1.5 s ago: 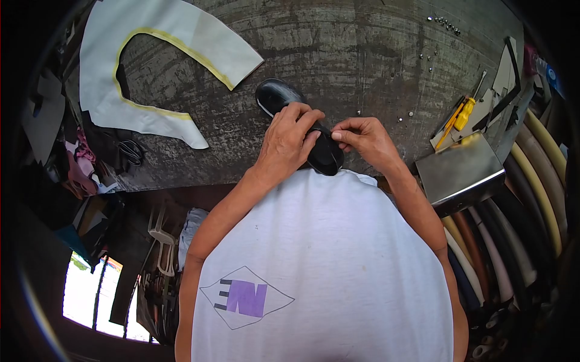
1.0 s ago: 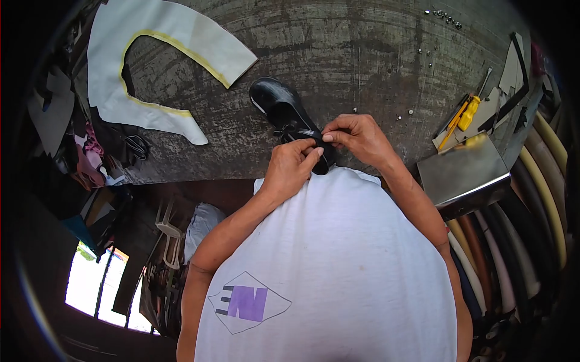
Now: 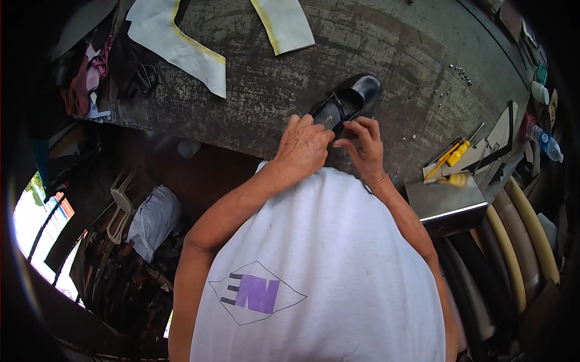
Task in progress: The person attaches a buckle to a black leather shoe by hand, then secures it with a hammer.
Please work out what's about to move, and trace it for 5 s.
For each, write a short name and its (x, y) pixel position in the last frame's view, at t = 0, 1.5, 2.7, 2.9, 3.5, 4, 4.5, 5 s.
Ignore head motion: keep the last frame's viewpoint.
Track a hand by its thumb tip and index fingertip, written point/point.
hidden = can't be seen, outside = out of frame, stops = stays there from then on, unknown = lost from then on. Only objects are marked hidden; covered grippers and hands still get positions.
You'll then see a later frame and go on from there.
black leather shoe: (343, 107) (344, 124) (344, 123) (344, 122) (344, 122) (347, 121) (347, 122) (348, 113)
left hand: (320, 148)/(329, 137) (313, 123)/(330, 117) (325, 120)/(334, 117) (329, 123)/(333, 113) (323, 108)/(329, 112) (333, 128)/(326, 115) (332, 125)/(326, 115) (328, 120)/(322, 111)
right hand: (336, 142)/(344, 126) (349, 149)/(348, 133) (344, 147)/(352, 137) (341, 144)/(352, 137) (355, 148)/(350, 142) (337, 138)/(340, 152) (338, 143)/(344, 150) (343, 138)/(344, 144)

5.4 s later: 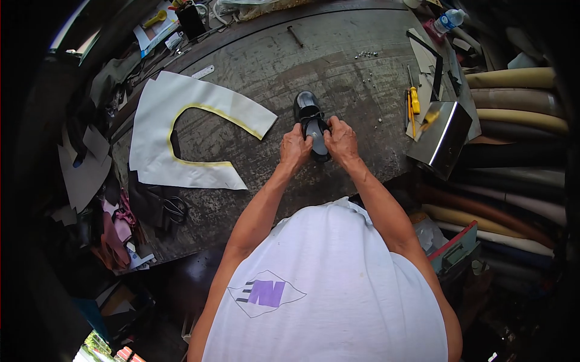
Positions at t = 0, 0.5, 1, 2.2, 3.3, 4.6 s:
flat dark metal bar: hidden hidden hidden (153, 247) (163, 258) (166, 266)
left hand: (308, 136)/(300, 133) (310, 136)/(301, 134) (295, 149)/(288, 154) (162, 254)/(156, 255) (165, 264)/(169, 264) (161, 265)/(167, 267)
right hand: (326, 131)/(330, 125) (323, 130)/(331, 126) (341, 138)/(342, 135) (201, 264)/(204, 259) (163, 274)/(159, 270) (163, 263)/(161, 263)

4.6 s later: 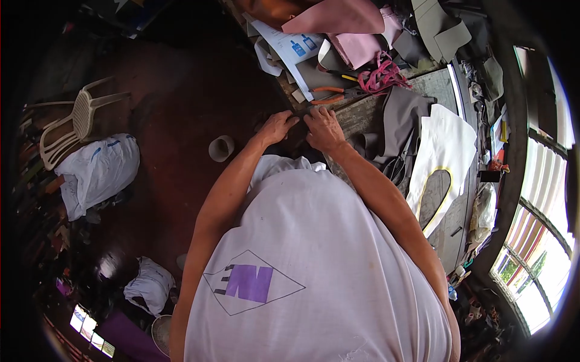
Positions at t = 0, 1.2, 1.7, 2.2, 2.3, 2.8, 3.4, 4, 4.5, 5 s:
flat dark metal bar: (297, 127) (297, 147) stops
left hand: (299, 119)/(291, 124) (313, 118)/(313, 107) (339, 100)/(352, 91) (350, 125)/(360, 119) (350, 127)/(361, 120) (324, 296)/(327, 295) (306, 311)/(306, 314) (371, 284)/(372, 281) (384, 280)/(385, 277) (438, 258)/(437, 253)
right hand: (312, 131)/(307, 122) (359, 176)/(361, 172) (324, 241)/(322, 239) (294, 249)/(295, 247) (296, 249)/(296, 247) (325, 315)/(329, 303) (297, 324)/(301, 318) (360, 307)/(364, 305) (396, 300)/(398, 297) (396, 285)/(398, 283)

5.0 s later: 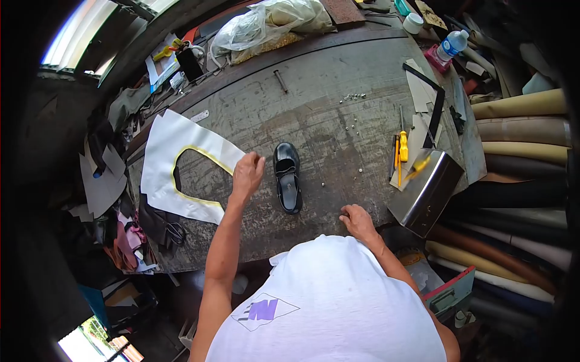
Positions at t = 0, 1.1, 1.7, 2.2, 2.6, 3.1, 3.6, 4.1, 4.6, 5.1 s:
wooden-handled hammer: hidden hidden hidden hidden hidden (436, 190) (435, 194) (446, 182) (474, 238) (341, 221)
metal punch tool: hidden (245, 222) (252, 225) (254, 227) (252, 229) hidden hidden hidden hidden (270, 254)
left hand: (263, 158)/(258, 160) (248, 223)/(252, 226) (253, 227)/(252, 229) (256, 227)/(254, 230) (255, 229)/(255, 233) (253, 227)/(248, 227) (426, 217)/(419, 194) (429, 209)/(419, 188) (407, 215)/(396, 199) (274, 255)/(274, 257)
right hand: (341, 219)/(344, 213) (342, 225)/(348, 203) (335, 227)/(345, 204) (328, 234)/(341, 219) (327, 236)/(339, 221) (358, 248)/(356, 238) (431, 209)/(436, 202) (441, 201)/(451, 195) (469, 245)/(471, 234) (342, 231)/(343, 221)

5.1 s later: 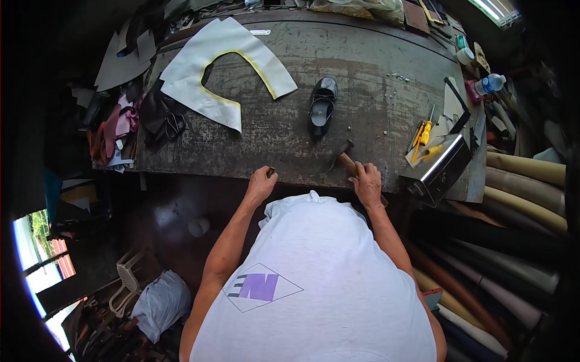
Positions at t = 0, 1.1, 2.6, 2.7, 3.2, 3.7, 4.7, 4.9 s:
black leather shoe: (322, 108) (203, 175) (144, 206) (145, 201) (150, 192) stops
left hand: (275, 174)/(272, 178) (162, 177)/(177, 178) (128, 205)/(134, 205) (128, 201)/(133, 201) (132, 192)/(137, 193) (132, 193)/(137, 194) (143, 193)/(139, 186) (142, 193)/(139, 186)
right hand: (353, 176)/(359, 165) (208, 169)/(217, 170) (137, 197)/(141, 196) (140, 193)/(143, 190) (143, 185)/(151, 177) stops

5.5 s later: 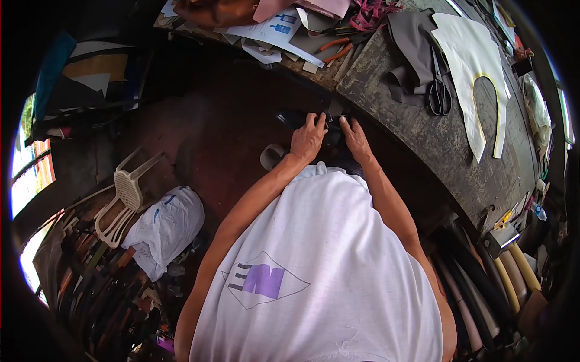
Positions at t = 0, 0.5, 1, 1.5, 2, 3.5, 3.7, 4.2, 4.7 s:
black leather shoe: (315, 125) (316, 124) (315, 127) (320, 127) (323, 129) (333, 126) stops
wooden-handled hammer: (485, 219) (485, 219) (485, 219) (485, 219) (485, 219) (487, 217) (488, 214) (381, 241) (393, 240)
metal punch tool: hidden hidden (279, 110) (322, 109) (331, 114) (328, 114) (330, 114) stops
left hand: (326, 131)/(323, 115) (325, 130)/(322, 115) (282, 108)/(284, 103) (329, 116)/(329, 109) (334, 120)/(333, 114) (335, 121)/(330, 113) (335, 122)/(330, 115) (336, 125)/(330, 119) (334, 125)/(331, 120)
right hand: (341, 118)/(346, 118) (334, 120)/(343, 124) (335, 120)/(342, 124) (336, 119)/(342, 125) (337, 120)/(342, 125) (486, 216)/(492, 210) (487, 212)/(492, 208) (381, 175)/(387, 155) (398, 202)/(410, 178)

